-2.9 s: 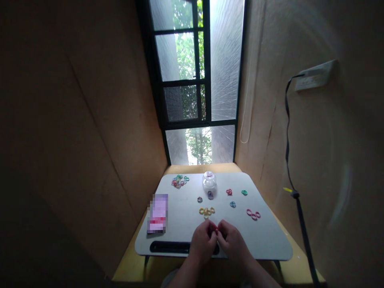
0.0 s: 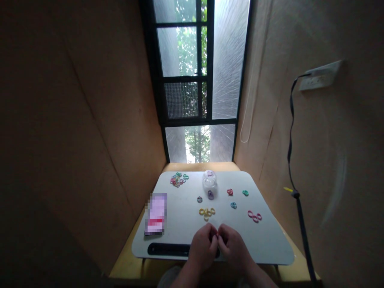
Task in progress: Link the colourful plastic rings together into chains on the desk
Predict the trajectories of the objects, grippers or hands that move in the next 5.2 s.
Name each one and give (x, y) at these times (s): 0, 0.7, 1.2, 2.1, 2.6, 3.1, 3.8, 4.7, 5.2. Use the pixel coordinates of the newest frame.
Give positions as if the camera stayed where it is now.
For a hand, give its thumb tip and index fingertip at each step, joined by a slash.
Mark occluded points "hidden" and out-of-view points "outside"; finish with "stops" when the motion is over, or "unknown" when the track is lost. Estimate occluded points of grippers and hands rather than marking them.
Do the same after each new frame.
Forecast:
pink linked plastic rings: (217, 234) (216, 227) (216, 227) (216, 227) (215, 227) (215, 227) (216, 226) (216, 227) (216, 223)
left hand: (214, 237)/(217, 238) (212, 229)/(215, 229) (214, 228)/(215, 230) (213, 230)/(216, 231) (212, 226)/(213, 228) (211, 225)/(212, 225) (214, 226)/(215, 228) stops
right hand: (220, 237)/(220, 241) (217, 229)/(219, 233) (218, 229)/(218, 232) (219, 230)/(219, 234) (218, 230)/(219, 235) (216, 229)/(217, 234) (218, 229)/(218, 234) (215, 228)/(219, 231) (216, 224)/(219, 227)

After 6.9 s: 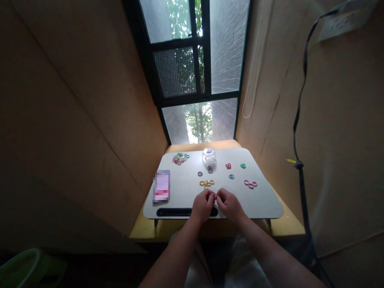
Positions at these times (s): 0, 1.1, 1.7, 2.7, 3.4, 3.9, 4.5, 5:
pink linked plastic rings: (215, 195) (215, 196) (216, 197) (220, 191) (251, 185) stops
left hand: (213, 194)/(215, 198) (214, 196)/(212, 198) (213, 196)/(213, 198) (211, 193)/(212, 194) (213, 195)/(213, 198) (213, 195)/(213, 198) (212, 192)/(212, 197) (190, 163)/(190, 161)
right hand: (217, 196)/(218, 200) (216, 196)/(217, 201) (218, 195)/(218, 199) (220, 188)/(220, 192) (250, 184)/(251, 186) (255, 177)/(254, 180) (225, 190)/(228, 195) (225, 189)/(227, 194)

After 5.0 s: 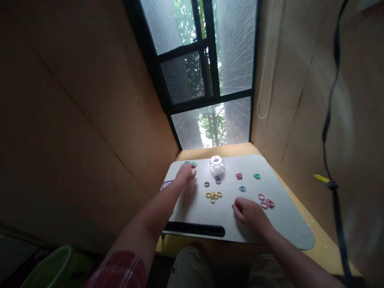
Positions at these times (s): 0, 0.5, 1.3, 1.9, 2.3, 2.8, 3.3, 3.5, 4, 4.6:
teal green plastic rings: (194, 165) (200, 176) (217, 206) (225, 209) (225, 210) (225, 210) (226, 211) stops
right hand: (235, 206)/(238, 212) (235, 206)/(237, 211) (234, 204)/(238, 210) (226, 207)/(230, 212) (228, 210)/(231, 216) (229, 210)/(232, 216) (230, 211)/(231, 214) (231, 213)/(230, 214) (230, 214)/(232, 217) (230, 213)/(232, 217)

